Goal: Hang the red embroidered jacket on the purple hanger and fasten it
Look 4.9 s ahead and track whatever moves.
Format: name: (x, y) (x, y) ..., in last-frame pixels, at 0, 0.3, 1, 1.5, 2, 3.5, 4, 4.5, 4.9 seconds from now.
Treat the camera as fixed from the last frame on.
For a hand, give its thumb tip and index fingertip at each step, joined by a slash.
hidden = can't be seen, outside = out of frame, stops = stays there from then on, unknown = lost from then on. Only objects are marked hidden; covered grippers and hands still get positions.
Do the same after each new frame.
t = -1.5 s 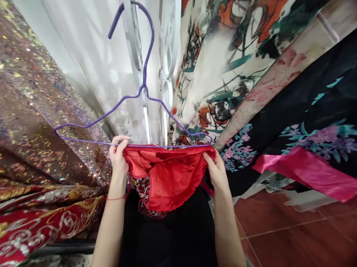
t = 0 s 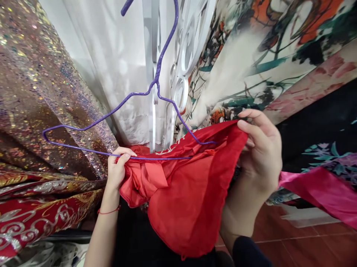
red embroidered skirt with ties: (181, 189) (170, 182) (174, 179) (179, 183) (176, 177) (158, 178) (154, 178) (157, 180) (148, 169)
purple wire hanger: (155, 89) (160, 88) (162, 87) (160, 87) (163, 88) (175, 88) (173, 90) (170, 89) (170, 89)
left hand: (127, 154)/(129, 158) (129, 159)/(127, 168) (128, 157)/(128, 164) (126, 157)/(126, 164) (133, 159)/(133, 166) unknown
right hand: (234, 123)/(240, 118) (209, 125)/(201, 125) (227, 152)/(224, 154) (235, 164)/(240, 170) (239, 140)/(226, 138) (198, 141)/(212, 146) (199, 144)/(211, 148) (238, 152)/(222, 139) (167, 162)/(164, 162)

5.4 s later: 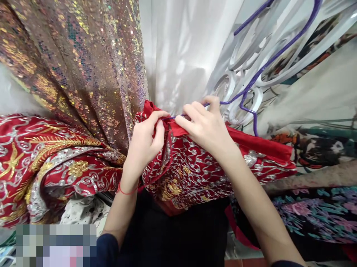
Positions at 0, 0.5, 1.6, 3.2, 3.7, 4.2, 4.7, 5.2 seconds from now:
red embroidered skirt with ties: (192, 169) (189, 176) (201, 167) (200, 164) (199, 165) (206, 167) (197, 166) (198, 174)
left hand: (162, 126)/(170, 115) (166, 119)/(170, 119) (162, 126)/(167, 127) unknown
right hand: (181, 118)/(176, 123) (176, 144)/(170, 141) (160, 163)/(160, 166) (163, 153)/(161, 155) (166, 146)/(165, 150) (168, 149)/(166, 147) (299, 169)/(300, 168) (289, 164)/(280, 160)

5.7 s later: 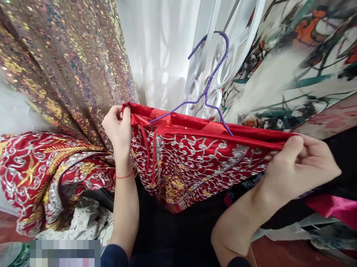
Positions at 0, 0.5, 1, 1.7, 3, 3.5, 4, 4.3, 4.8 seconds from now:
red embroidered skirt with ties: (192, 159) (190, 160) (194, 158) (192, 154) (195, 154) (198, 156) stops
left hand: (127, 109)/(129, 116) (140, 125)/(136, 119) (154, 148)/(155, 146) (156, 146)/(157, 153) (160, 166)/(163, 167) (163, 173)/(166, 176) (163, 172)/(167, 171) (164, 170)/(165, 162) (159, 167)/(153, 178)
right hand: (293, 139)/(282, 137) (257, 156)/(277, 153) (159, 146)/(158, 149) (156, 144)/(159, 149) (163, 159)/(159, 161) (165, 167)/(157, 163) (173, 166)/(171, 155) (171, 168)/(168, 159) (168, 165)/(160, 162)

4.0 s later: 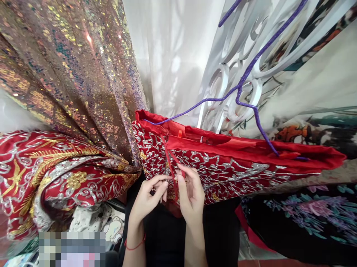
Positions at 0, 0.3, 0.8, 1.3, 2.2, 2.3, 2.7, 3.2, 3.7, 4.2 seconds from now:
red embroidered skirt with ties: (215, 167) (213, 167) (212, 167) (211, 168) (211, 169) (212, 169) (212, 167) (213, 168) (201, 171) (222, 173)
left hand: (167, 183)/(173, 180) (169, 180)/(171, 168) (163, 175)/(156, 186) (164, 178)/(164, 168) (157, 178)/(165, 176) (167, 183)/(170, 177) (153, 168)/(155, 170) (165, 178)/(165, 173) (134, 149)/(140, 150) (166, 144)/(168, 143)
right hand: (180, 178)/(178, 166) (178, 180)/(175, 169) (174, 174)/(165, 169) (171, 176)/(168, 177) (171, 180)/(165, 187) (171, 180)/(165, 187) (182, 177)/(175, 180) (175, 177)/(173, 175) (228, 161)/(221, 164) (172, 146)/(166, 147)

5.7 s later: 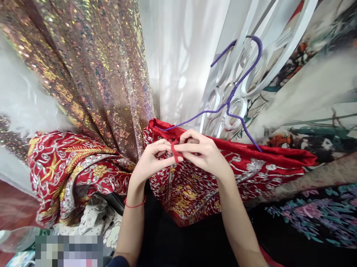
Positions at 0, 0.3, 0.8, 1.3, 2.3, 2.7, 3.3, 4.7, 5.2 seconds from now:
red embroidered skirt with ties: (206, 182) (203, 179) (196, 181) (199, 177) (220, 174) (199, 182) (199, 181) (200, 174) (191, 177)
left hand: (183, 159)/(180, 158) (184, 158)/(179, 158) (162, 136)/(161, 138) (153, 133)/(153, 132) (176, 137)/(182, 135) (177, 142)/(180, 138) (168, 137)/(173, 133) (146, 131)/(147, 125) (157, 133)/(151, 121)
right hand: (181, 150)/(171, 153) (180, 151)/(172, 154) (186, 137)/(180, 136) (212, 141)/(209, 139) (181, 147)/(180, 153) (192, 151)/(193, 159) (197, 142)/(192, 143) (330, 153)/(310, 175) (199, 152)/(198, 140)

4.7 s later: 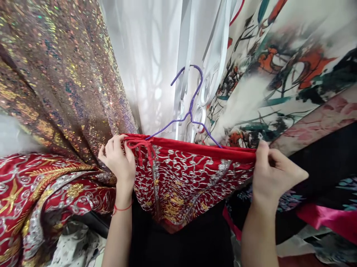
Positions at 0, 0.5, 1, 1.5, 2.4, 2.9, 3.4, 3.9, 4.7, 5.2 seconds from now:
red embroidered skirt with ties: (184, 177) (177, 181) (186, 182) stops
red embroidered jacket: (47, 200) (47, 200) (47, 200) (35, 196) (108, 191) (104, 162) (120, 178) (123, 176) (135, 169) (138, 170)
left hand: (125, 143)/(126, 138) (136, 144)/(130, 134) (141, 182)/(138, 164) (40, 237)/outside (21, 176)/(36, 156) (53, 100)/(54, 90) (124, 129)/(103, 106) (106, 132)/(107, 126) (160, 119)/(167, 123) (176, 123)/(183, 131)
right hand: (259, 144)/(254, 162) (173, 157)/(171, 146) (140, 155)/(139, 150) (34, 216)/(39, 201) (91, 140)/(88, 137) (103, 173)/(111, 162) (141, 118)/(139, 119) (151, 116)/(148, 121) (196, 145)/(191, 142) (195, 158)/(192, 155)

